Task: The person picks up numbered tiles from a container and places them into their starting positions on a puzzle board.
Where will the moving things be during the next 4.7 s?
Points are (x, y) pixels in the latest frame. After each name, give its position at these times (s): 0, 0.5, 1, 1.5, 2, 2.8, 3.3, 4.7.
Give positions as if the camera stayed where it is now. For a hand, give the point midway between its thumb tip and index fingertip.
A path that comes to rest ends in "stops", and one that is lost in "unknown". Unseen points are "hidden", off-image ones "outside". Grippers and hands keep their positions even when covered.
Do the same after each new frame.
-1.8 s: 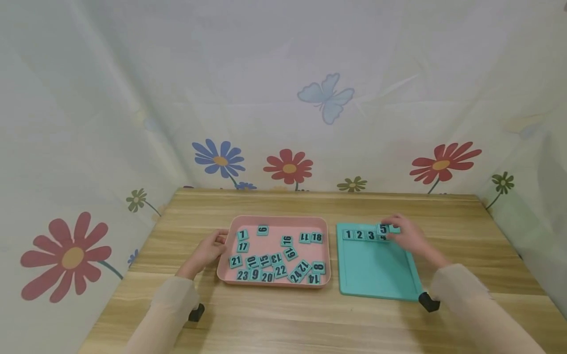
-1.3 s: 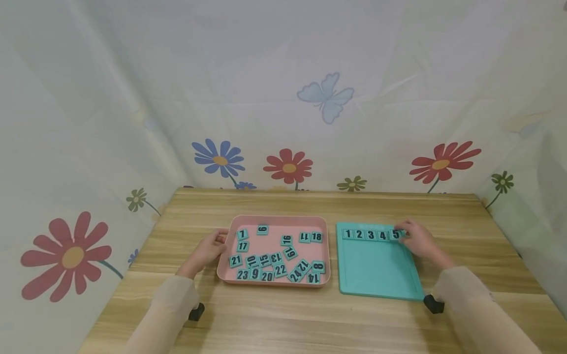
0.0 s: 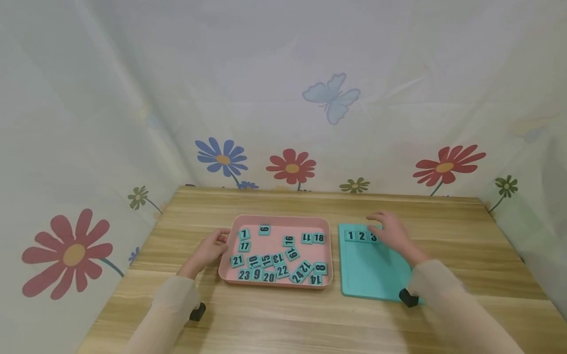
teal number 6 tile: (264, 230) (264, 230) (264, 230) (264, 230) (264, 231) (266, 243) (264, 246) (276, 243)
right hand: (360, 220) (314, 221) (277, 230) (261, 235) (255, 242) (260, 241) (258, 242) (270, 242)

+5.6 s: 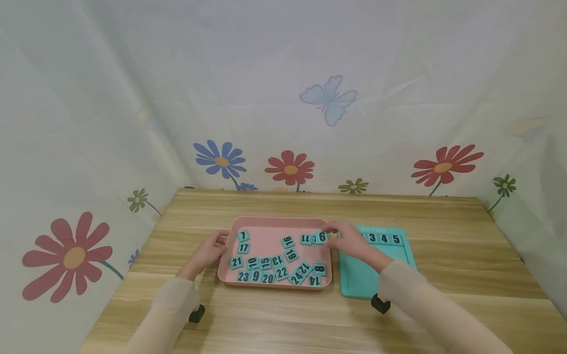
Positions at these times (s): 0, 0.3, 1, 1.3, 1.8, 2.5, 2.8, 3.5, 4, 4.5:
teal number 6 tile: (322, 237) (339, 237) (351, 246) stops
teal number 7 tile: (244, 235) (244, 235) (244, 235) (244, 235) (244, 235) (244, 235) (244, 235) (247, 235) (249, 235) (262, 243)
right hand: (316, 235) (334, 235) (346, 244) (344, 244) (332, 236) (291, 235) (263, 242) unknown

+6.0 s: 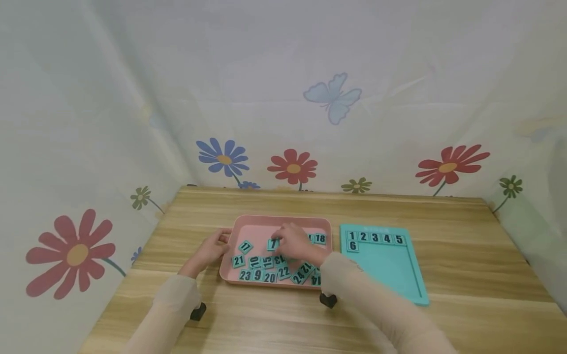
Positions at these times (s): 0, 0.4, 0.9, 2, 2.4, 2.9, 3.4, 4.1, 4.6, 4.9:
teal number 7 tile: (273, 244) (297, 245) (328, 241) (369, 246) (366, 247) stops
right hand: (267, 244) (291, 243) (321, 239) (361, 243) (358, 245) (353, 243) (328, 245) (310, 265) stops

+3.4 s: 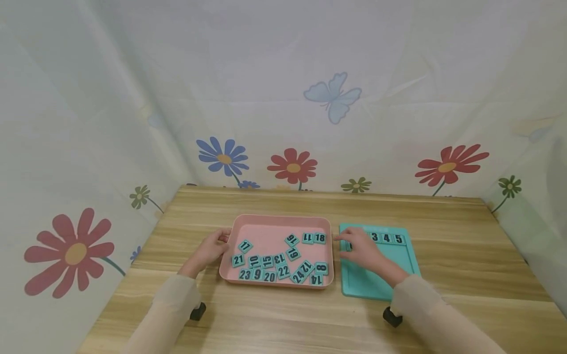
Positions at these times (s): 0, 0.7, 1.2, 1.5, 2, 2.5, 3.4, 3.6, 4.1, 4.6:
teal number 8 tile: (322, 267) (321, 267) (321, 267) (319, 265) (315, 263) (314, 262) (352, 235) (364, 236) (379, 246) (376, 247)
right hand: (328, 244) (310, 264) (312, 266) (310, 264) (305, 262) (307, 260) (345, 234) (357, 234) (370, 244) (368, 245)

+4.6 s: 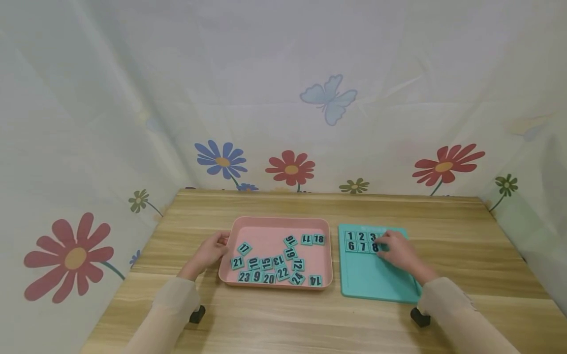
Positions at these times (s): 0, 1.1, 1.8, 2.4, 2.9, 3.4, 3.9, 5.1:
teal number 9 tile: (256, 276) (256, 276) (256, 276) (256, 276) (256, 276) (258, 271) (259, 267) (262, 260)
right hand: (367, 246) (325, 234) (297, 250) (273, 261) (254, 274) (254, 270) (253, 265) (257, 258)

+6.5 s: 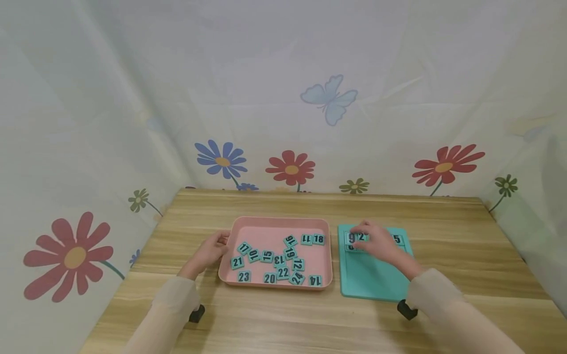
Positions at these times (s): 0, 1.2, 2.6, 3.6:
teal number 9 tile: (352, 238) (388, 247) stops
right hand: (344, 236) (379, 245) (313, 238) (256, 255)

